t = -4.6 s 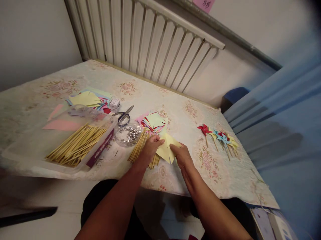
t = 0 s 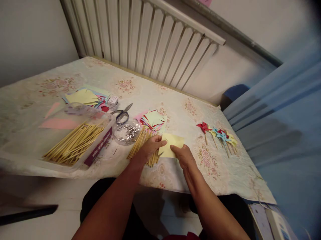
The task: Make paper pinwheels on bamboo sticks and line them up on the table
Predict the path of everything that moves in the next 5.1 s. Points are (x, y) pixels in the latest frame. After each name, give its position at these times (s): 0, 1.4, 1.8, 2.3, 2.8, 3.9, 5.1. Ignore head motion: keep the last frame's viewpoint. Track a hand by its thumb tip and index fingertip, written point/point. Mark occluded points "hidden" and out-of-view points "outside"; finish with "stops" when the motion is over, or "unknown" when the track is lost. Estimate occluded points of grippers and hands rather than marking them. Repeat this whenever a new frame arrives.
yellow paper square: (172, 145) (170, 135) (158, 116) (151, 118) (155, 118) stops
right hand: (170, 146)/(169, 142) (170, 134)/(170, 132) (160, 114)/(160, 115) (158, 119)/(160, 120) unknown

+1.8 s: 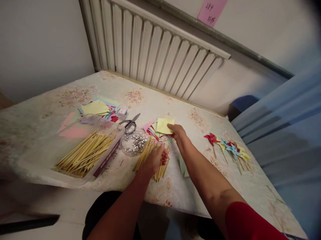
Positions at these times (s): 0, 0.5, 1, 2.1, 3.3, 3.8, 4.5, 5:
yellow paper square: (165, 126) (158, 128) (163, 128) stops
left hand: (163, 143)/(167, 154) (165, 145)/(167, 154) (166, 147)/(167, 154) (170, 154)/(169, 158) (172, 155)/(171, 159) (172, 154)/(170, 158) (179, 171)/(176, 174) (179, 179)/(179, 182)

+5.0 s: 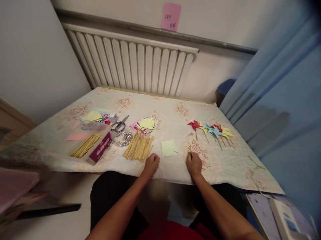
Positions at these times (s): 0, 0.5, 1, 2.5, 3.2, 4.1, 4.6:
left hand: (158, 159)/(158, 161) (161, 148)/(162, 150) (162, 147)/(162, 148) (162, 154)/(162, 155) stops

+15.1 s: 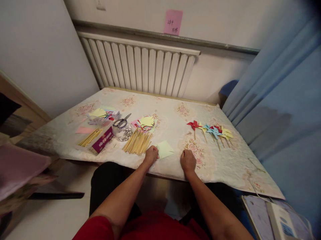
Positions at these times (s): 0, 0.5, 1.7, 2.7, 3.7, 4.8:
pale green paper square: (165, 149) (165, 149) (165, 149) (166, 149) (169, 160) (175, 163)
left hand: (157, 151)/(157, 152) (157, 151)/(157, 152) (157, 151)/(157, 151) (160, 151)/(159, 151) (164, 161)/(165, 160) (169, 167)/(168, 165)
right hand: (184, 153)/(184, 154) (184, 153)/(184, 154) (184, 153)/(184, 154) (184, 154)/(183, 154) (186, 159)/(179, 160) (174, 164)/(177, 155)

